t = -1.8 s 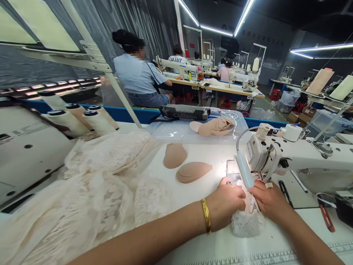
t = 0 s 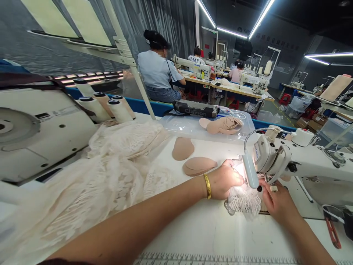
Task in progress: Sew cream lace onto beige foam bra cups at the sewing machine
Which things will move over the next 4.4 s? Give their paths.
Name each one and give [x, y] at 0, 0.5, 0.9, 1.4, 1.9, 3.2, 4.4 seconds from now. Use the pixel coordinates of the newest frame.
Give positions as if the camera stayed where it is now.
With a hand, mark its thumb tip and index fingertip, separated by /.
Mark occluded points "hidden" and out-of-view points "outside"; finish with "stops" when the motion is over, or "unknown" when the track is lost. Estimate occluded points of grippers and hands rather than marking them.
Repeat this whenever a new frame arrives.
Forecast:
lace-covered beige bra cup: [243, 197] [242, 196] [244, 195] [245, 190] [244, 187] [244, 186] [239, 170]
left hand: [232, 191]/[238, 191] [228, 194]/[237, 193] [234, 215]/[236, 197] [228, 191]/[238, 197] [231, 186]/[238, 191] [231, 186]/[240, 191] [242, 189]/[240, 189]
right hand: [266, 188]/[257, 184] [260, 196]/[253, 188] [259, 193]/[254, 196] [257, 192]/[249, 192] [254, 192]/[247, 187] [262, 188]/[261, 189] [254, 193]/[248, 189]

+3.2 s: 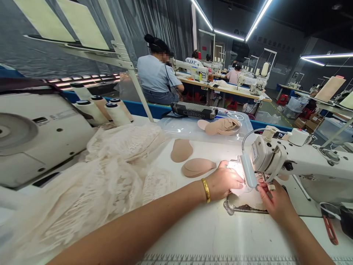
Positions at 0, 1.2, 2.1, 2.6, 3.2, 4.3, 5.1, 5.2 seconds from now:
lace-covered beige bra cup: [243, 185] [238, 170] [236, 165] stops
cream lace piece with bra cup: hidden hidden [182, 214] [204, 232] [208, 211] outside [223, 191] [226, 187]
left hand: [231, 186]/[239, 191] [242, 189]/[239, 189] [175, 217]/[174, 217] [207, 229]/[208, 213] [199, 180]/[196, 173] outside/[243, 206] [218, 196]/[208, 195] [219, 199]/[211, 199]
right hand: [261, 187]/[259, 189] [253, 193]/[247, 189] [224, 232]/[214, 233] [218, 223]/[219, 218] [230, 197]/[230, 206] [218, 240]/[216, 251] [245, 202]/[233, 206] [243, 202]/[229, 204]

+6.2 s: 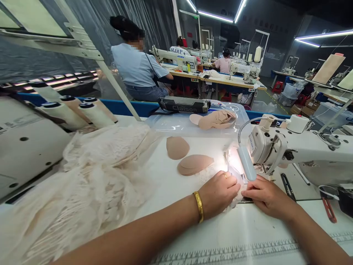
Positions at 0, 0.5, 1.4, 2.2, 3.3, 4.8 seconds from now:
cream lace piece with bra cup: [236, 184] [238, 182] [241, 185] [241, 182] [226, 225] [238, 227]
left hand: [235, 191]/[233, 195] [236, 192]/[236, 194] [239, 184]/[240, 183] [239, 179]/[239, 177] [217, 198]/[225, 205] [228, 218]/[228, 226]
right hand: [254, 194]/[242, 199] [253, 192]/[242, 191] [254, 186]/[247, 190] [254, 184]/[246, 186] [234, 227]/[238, 196] [250, 192]/[246, 199]

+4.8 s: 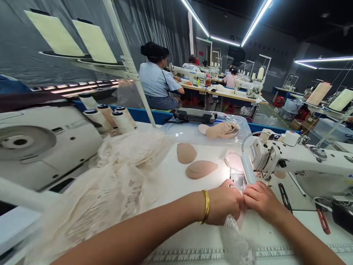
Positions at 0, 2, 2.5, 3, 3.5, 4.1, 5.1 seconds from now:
cream lace piece with bra cup: [237, 230] [242, 204] [243, 200] [248, 195] [242, 191] [246, 194] [246, 192]
right hand: [249, 198]/[246, 205] [255, 198]/[246, 202] [257, 198]/[249, 201] [260, 185]/[255, 185] [255, 198]/[245, 187] [259, 191]/[248, 186] [259, 190]/[248, 180]

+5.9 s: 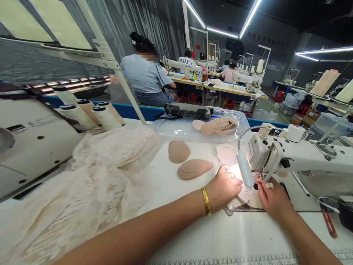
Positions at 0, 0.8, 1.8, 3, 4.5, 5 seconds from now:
lace-covered beige bra cup: [226, 154] [226, 154] [220, 148] [215, 169] hidden hidden
cream lace piece with bra cup: [247, 193] [245, 193] [235, 174] [239, 179] outside hidden
left hand: [232, 187]/[235, 193] [234, 194]/[235, 198] [230, 165]/[238, 163] [242, 196]/[237, 189] outside unknown
right hand: [261, 184]/[255, 183] [258, 194]/[252, 196] [254, 192]/[248, 194] [254, 192]/[247, 192] unknown

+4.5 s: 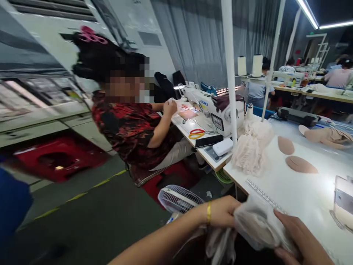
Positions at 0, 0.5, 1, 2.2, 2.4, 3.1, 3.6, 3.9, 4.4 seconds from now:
cream lace piece with bra cup: [258, 225] [240, 169] [224, 122] stops
sheer cream lace strip: hidden hidden hidden [346, 234] [330, 210] [321, 190] [316, 178] [319, 183] [320, 186]
black thread snips: outside outside outside outside outside outside outside [340, 230] [328, 222]

